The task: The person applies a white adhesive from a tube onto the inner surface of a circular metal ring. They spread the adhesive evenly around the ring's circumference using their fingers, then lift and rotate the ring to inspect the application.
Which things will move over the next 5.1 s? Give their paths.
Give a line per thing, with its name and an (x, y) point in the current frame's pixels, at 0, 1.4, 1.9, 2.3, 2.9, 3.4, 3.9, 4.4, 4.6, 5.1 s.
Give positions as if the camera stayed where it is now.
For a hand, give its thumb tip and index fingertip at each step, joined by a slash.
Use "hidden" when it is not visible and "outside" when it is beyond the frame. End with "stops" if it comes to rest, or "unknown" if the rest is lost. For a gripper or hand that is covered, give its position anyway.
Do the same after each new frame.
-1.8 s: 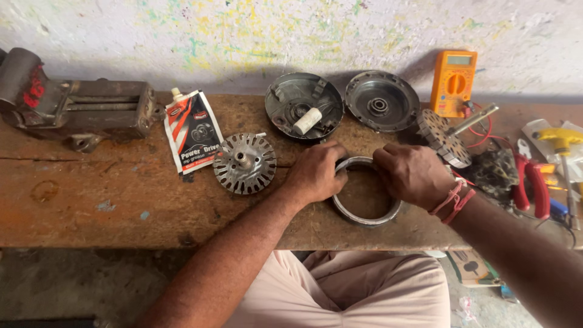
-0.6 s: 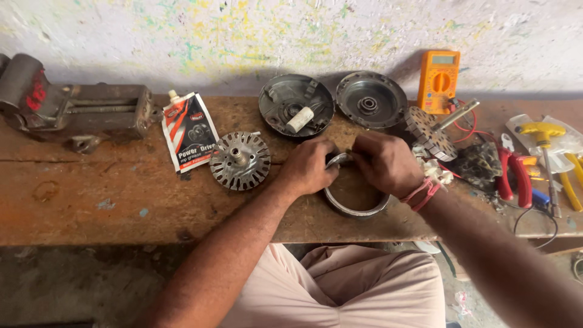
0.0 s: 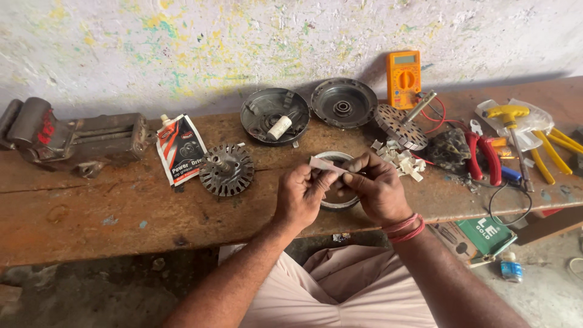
left hand: (336, 175)/(333, 168) (315, 161)/(316, 154) (314, 161)/(312, 151) (306, 162)/(308, 156) (311, 159)/(314, 149) (307, 162)/(312, 151) (309, 163)/(311, 153) (310, 161)/(312, 152) (322, 153)/(325, 153) (316, 158)/(319, 153)
right hand: (350, 175)/(353, 171) (351, 167)/(358, 153) (353, 169)/(355, 156) (354, 169)/(356, 156) (354, 171)/(355, 159) stops

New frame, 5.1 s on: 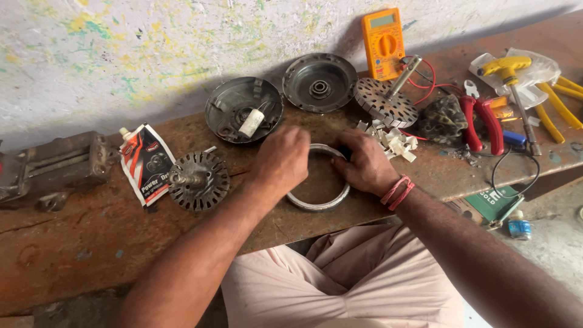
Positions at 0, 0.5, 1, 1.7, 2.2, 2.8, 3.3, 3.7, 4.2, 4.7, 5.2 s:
small piece of sandpaper: hidden hidden hidden hidden hidden (327, 147) (291, 161) (295, 161) hidden hidden hidden
left hand: (295, 151)/(298, 146) (288, 157)/(289, 149) (287, 163)/(287, 152) (301, 148)/(304, 147) (297, 152)/(298, 151) (307, 150)/(304, 143) (294, 162)/(281, 157) (297, 160)/(291, 157) (300, 144)/(301, 139) (297, 153)/(299, 149) (287, 151)/(293, 151)
right hand: (337, 162)/(333, 148) (337, 162)/(335, 148) (338, 164)/(337, 149) (336, 164)/(333, 150) (337, 163)/(334, 149) (335, 150)/(341, 137) (341, 162)/(339, 146) stops

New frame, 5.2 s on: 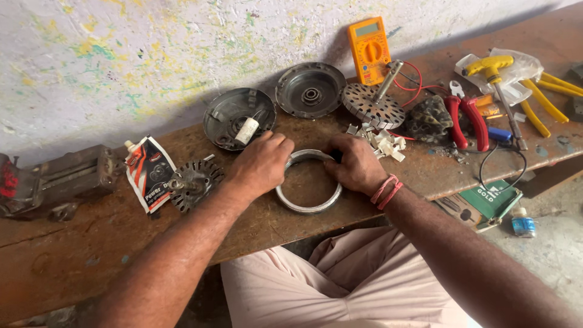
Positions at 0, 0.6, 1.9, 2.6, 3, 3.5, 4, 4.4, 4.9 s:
small piece of sandpaper: hidden hidden hidden (300, 153) (362, 145) (365, 160) (368, 174) (370, 184) (359, 189)
left hand: (280, 157)/(286, 156) (295, 152)/(300, 148) (318, 149)/(323, 149) (303, 144)/(292, 151) (291, 157)/(277, 141) (292, 175)/(275, 148) (294, 167)/(287, 156) (293, 173)/(289, 156) (292, 176)/(285, 157)
right hand: (330, 165)/(330, 152) (332, 166)/(331, 152) (332, 165)/(329, 147) (311, 179)/(313, 151) (366, 157)/(361, 142) (336, 160)/(341, 156) (334, 153)/(340, 153) (340, 155)/(350, 154) (328, 157)/(339, 156)

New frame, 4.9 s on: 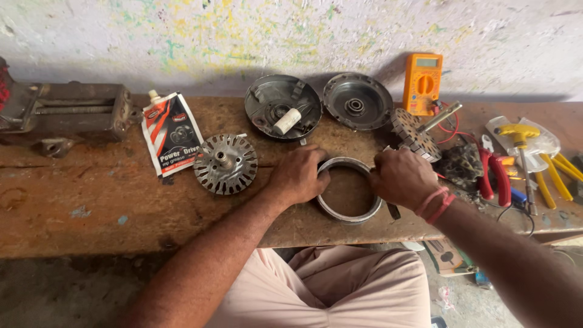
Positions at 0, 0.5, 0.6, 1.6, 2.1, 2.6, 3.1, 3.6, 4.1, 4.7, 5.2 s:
right hand: (369, 169)/(377, 172) (368, 175)/(375, 172) (360, 168)/(371, 170) (364, 167)/(370, 167) (364, 169)/(369, 168) (356, 175)/(363, 171) (389, 145)/(392, 148) (365, 167)/(373, 167) (361, 166)/(366, 163) (347, 167)/(347, 158) (348, 169)/(344, 158)

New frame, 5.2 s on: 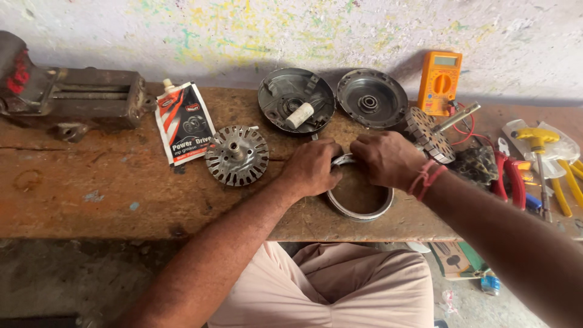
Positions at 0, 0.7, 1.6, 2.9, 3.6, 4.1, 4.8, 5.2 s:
left hand: (337, 178)/(332, 161) (337, 175)/(334, 158) (335, 176)/(333, 158) (336, 176)/(332, 159) (337, 174)/(335, 157) (349, 161)/(331, 156) (347, 169)/(335, 145) (332, 174)/(332, 154)
right hand: (358, 166)/(356, 155) (359, 168)/(354, 156) (347, 175)/(340, 157) (358, 164)/(362, 155) (373, 167)/(381, 166) (404, 180)/(402, 182) (393, 174)/(397, 173) (368, 162)/(372, 158)

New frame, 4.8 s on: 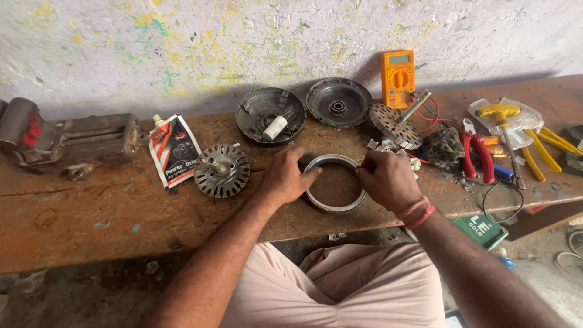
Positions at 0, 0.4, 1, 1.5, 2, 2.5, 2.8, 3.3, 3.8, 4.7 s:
circular metal ring: (334, 183) (330, 184) (331, 186) (327, 178) (328, 180) (327, 179) (330, 179) (327, 178) (314, 152) (308, 141)
small piece of sandpaper: hidden hidden hidden (372, 203) (368, 201) (372, 197) (375, 195) (380, 191) (378, 162) (370, 157)
left hand: (319, 170)/(305, 151) (308, 177)/(306, 159) (311, 177)/(308, 158) (313, 180)/(301, 148) (311, 168)/(305, 151) (306, 166)/(304, 155) (309, 167)/(305, 155) (315, 160)/(309, 150) (331, 144)/(315, 130) (293, 146)/(304, 159)
right hand: (360, 168)/(365, 167) (338, 161)/(342, 157) (337, 155)/(340, 154) (358, 170)/(363, 169) (352, 162)/(357, 165) (341, 165)/(349, 160) (331, 155)/(339, 153) (376, 160)/(375, 161) (370, 170)/(374, 156) (366, 169)/(370, 158)

